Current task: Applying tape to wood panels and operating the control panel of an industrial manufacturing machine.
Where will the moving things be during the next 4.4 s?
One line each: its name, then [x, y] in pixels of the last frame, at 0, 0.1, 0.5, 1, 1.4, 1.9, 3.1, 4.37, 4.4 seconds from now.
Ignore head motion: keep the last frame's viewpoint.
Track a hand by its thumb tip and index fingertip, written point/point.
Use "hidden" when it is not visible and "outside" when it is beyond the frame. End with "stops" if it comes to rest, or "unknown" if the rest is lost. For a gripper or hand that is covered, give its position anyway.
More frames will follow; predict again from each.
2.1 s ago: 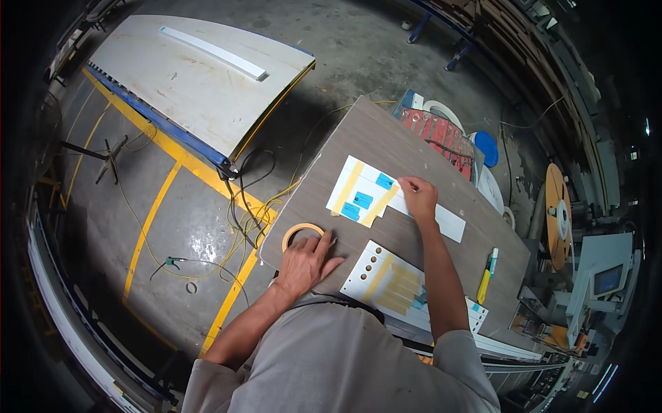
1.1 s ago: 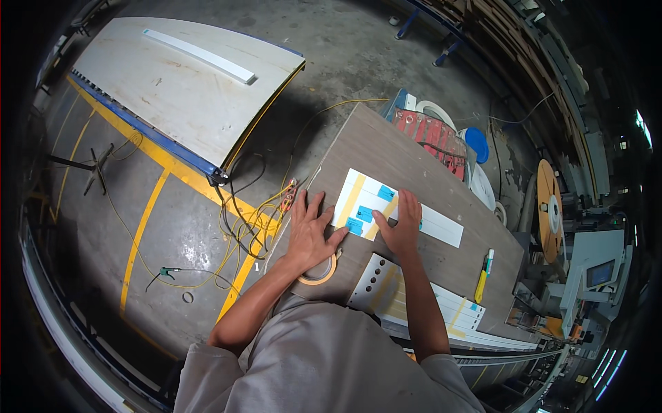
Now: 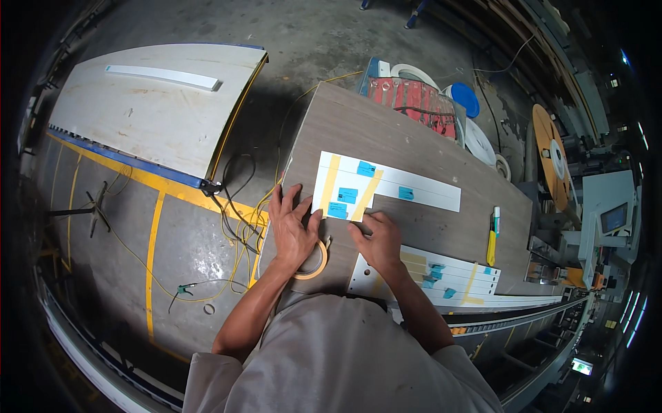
L-shaped taped bundle of white panels: [374, 186] [374, 186] [376, 182] [376, 176] [391, 178] [389, 177] [424, 187] [436, 191] [436, 191]
left hand: [318, 215]/[312, 200] [317, 215]/[312, 200] [284, 210]/[276, 200] [252, 236]/[243, 226] [265, 233]/[254, 224] [288, 228]/[276, 216] [255, 244]/[245, 233] [311, 244]/[295, 224] [313, 248]/[293, 228]
right hand: [353, 227]/[359, 218] [351, 229]/[359, 218] [383, 220]/[399, 199] [399, 200]/[413, 170] [448, 206]/[469, 201] [451, 211]/[466, 207] [431, 213]/[451, 193] [433, 332]/[445, 328] [435, 332]/[447, 329]

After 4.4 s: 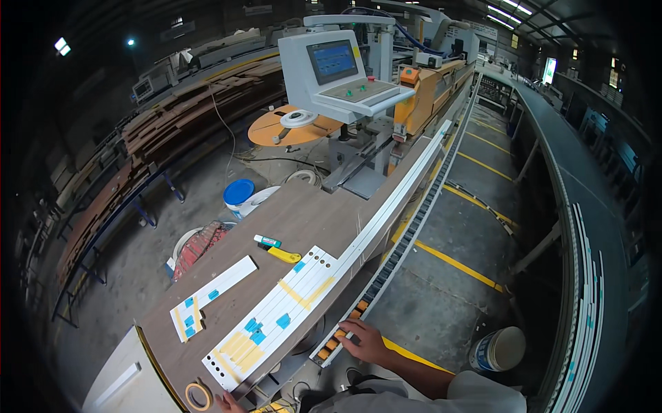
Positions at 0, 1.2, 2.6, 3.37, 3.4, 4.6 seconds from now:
left hand: [224, 390]/[214, 391] [388, 266]/[378, 260] [379, 263]/[365, 261] stops
right hand: [340, 339]/[342, 326] [474, 253]/[475, 250] [330, 76]/[318, 62] [339, 82]/[330, 70] [339, 82]/[330, 69] [324, 77]/[313, 63]

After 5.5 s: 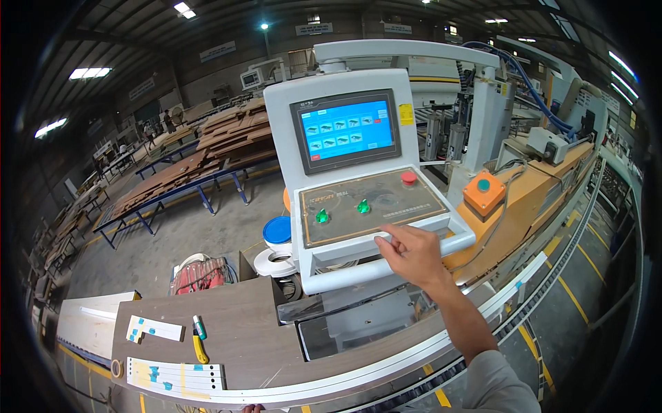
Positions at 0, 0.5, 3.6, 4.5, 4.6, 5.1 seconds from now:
right hand: [380, 242]/[382, 225] [372, 250]/[390, 256] stops

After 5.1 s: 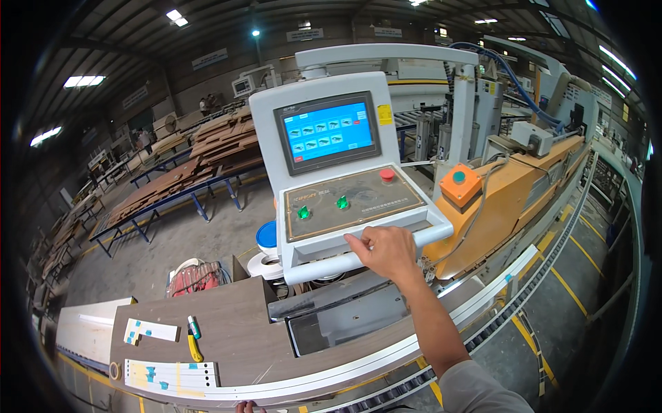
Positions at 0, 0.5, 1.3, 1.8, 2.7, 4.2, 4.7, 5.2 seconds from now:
left hand: [264, 410]/[252, 402] [265, 410]/[252, 402] [267, 409]/[255, 401] [263, 411]/[253, 402] [264, 411]/[257, 400] outside outside outside
right hand: [350, 238]/[370, 247] [355, 233]/[373, 241] [362, 232]/[380, 242] [351, 237]/[369, 247] [348, 235]/[364, 243] [397, 204]/[400, 193] [264, 372]/[263, 359] [157, 382]/[154, 375]

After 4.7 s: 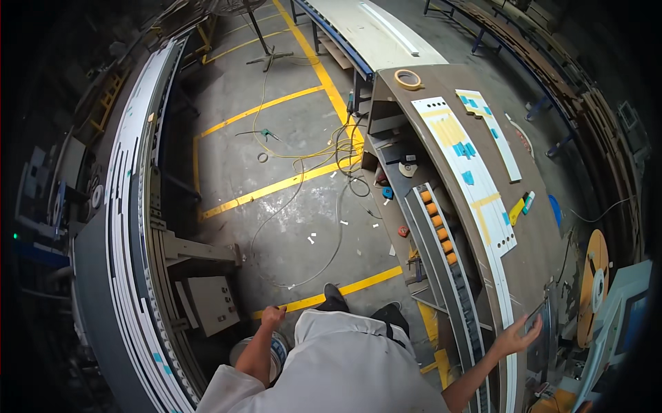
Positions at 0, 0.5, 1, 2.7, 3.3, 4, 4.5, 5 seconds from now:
left hand: [286, 305]/[281, 310] [283, 262]/[281, 267] [261, 213]/[262, 217] [403, 72]/[400, 73] [465, 67]/[462, 67] [515, 101]/[510, 99] [547, 138]/[543, 137] [579, 192]/[577, 190]
right hand: [531, 318]/[541, 316] [476, 179]/[484, 174] [443, 90]/[449, 89] [421, 76]/[442, 83] [503, 96]/[505, 99] [542, 142]/[542, 149] [571, 177]/[571, 184] [583, 206]/[580, 211]

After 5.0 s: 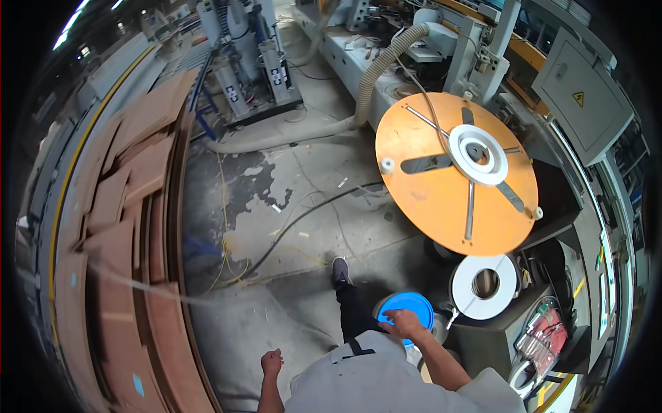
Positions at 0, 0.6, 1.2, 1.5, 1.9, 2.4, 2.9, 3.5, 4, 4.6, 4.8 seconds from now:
left hand: [279, 351]/[281, 355] [263, 245]/[265, 254] [250, 158]/[249, 165] [257, 143]/[255, 149] [259, 136]/[255, 141] [289, 97]/[288, 101] [299, 73]/[297, 76] [311, 73]/[309, 75] [325, 59]/[323, 63] stops
right hand: [381, 324]/[385, 316] [332, 192]/[336, 190] [296, 133]/[303, 134] [303, 118]/[309, 120] [324, 92]/[327, 95] [352, 66]/[355, 69] [348, 52]/[351, 55] [374, 44]/[374, 46] [395, 29]/[396, 32] [402, 26]/[402, 29] [409, 26]/[412, 28]

